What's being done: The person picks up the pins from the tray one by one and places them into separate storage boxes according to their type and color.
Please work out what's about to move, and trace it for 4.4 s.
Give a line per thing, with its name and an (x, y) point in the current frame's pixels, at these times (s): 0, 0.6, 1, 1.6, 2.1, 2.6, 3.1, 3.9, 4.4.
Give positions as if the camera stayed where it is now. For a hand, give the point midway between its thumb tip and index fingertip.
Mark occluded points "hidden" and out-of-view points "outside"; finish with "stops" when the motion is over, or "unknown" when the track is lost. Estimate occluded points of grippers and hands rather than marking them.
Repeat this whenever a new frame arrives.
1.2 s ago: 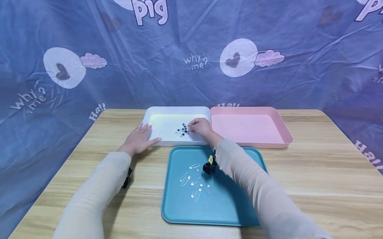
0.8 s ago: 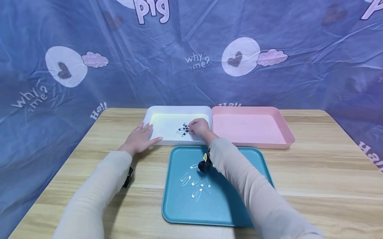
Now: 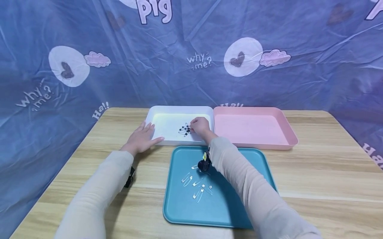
right hand: (193, 125) (196, 126) (203, 125) (219, 127) (235, 129) (256, 131) (271, 133) (286, 133) (287, 132)

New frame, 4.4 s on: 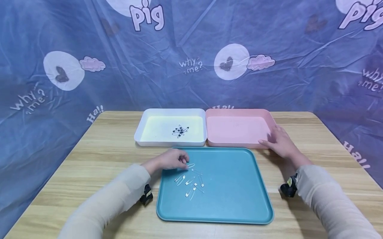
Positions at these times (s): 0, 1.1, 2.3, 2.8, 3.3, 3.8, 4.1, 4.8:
silver safety pin: (190, 165) (190, 165) (195, 160) (199, 146) (209, 136) (219, 130) (225, 129) (230, 135)
left hand: (192, 167) (190, 169) (194, 159) (201, 145) (211, 135) (221, 130) (228, 130) (233, 133)

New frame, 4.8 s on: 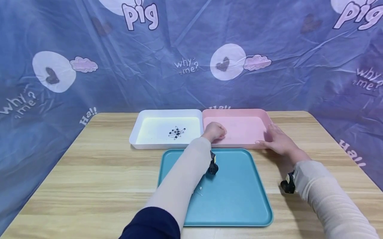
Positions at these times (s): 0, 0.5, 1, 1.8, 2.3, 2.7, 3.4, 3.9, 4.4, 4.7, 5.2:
left hand: (230, 134) (230, 134) (232, 133) (221, 136) (209, 142) (198, 147) (191, 161) (195, 171) stops

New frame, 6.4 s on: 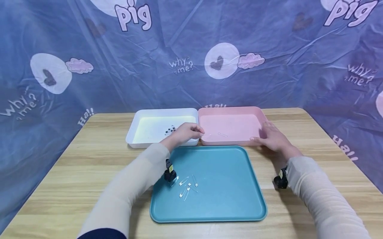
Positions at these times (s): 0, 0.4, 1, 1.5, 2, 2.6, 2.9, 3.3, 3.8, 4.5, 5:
silver safety pin: (208, 135) (215, 128) (223, 130) (222, 131) stops
left hand: (207, 135) (216, 129) (225, 129) (223, 130) (222, 131) (224, 129) (224, 127) (220, 132) (211, 143) (203, 158) (202, 169)

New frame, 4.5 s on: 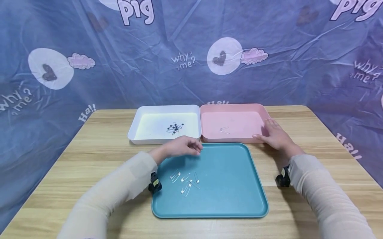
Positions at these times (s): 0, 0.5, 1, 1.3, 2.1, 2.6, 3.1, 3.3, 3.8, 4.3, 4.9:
silver safety pin: (196, 177) (196, 177) (196, 177) (196, 177) (199, 176) (201, 168) (211, 152) (212, 143) (216, 130) (220, 126) (227, 125)
left hand: (204, 154) (203, 165) (200, 172) (200, 173) (199, 175) (202, 167) (211, 152) (212, 144) (216, 131) (221, 125) (228, 125)

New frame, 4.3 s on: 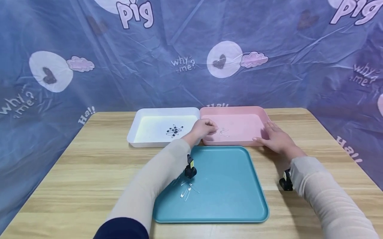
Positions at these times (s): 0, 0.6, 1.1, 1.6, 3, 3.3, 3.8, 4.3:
silver safety pin: (220, 129) (227, 128) (226, 136) stops
left hand: (222, 128) (228, 128) (228, 133) (225, 133) (216, 137) (209, 144) (195, 151) (181, 157)

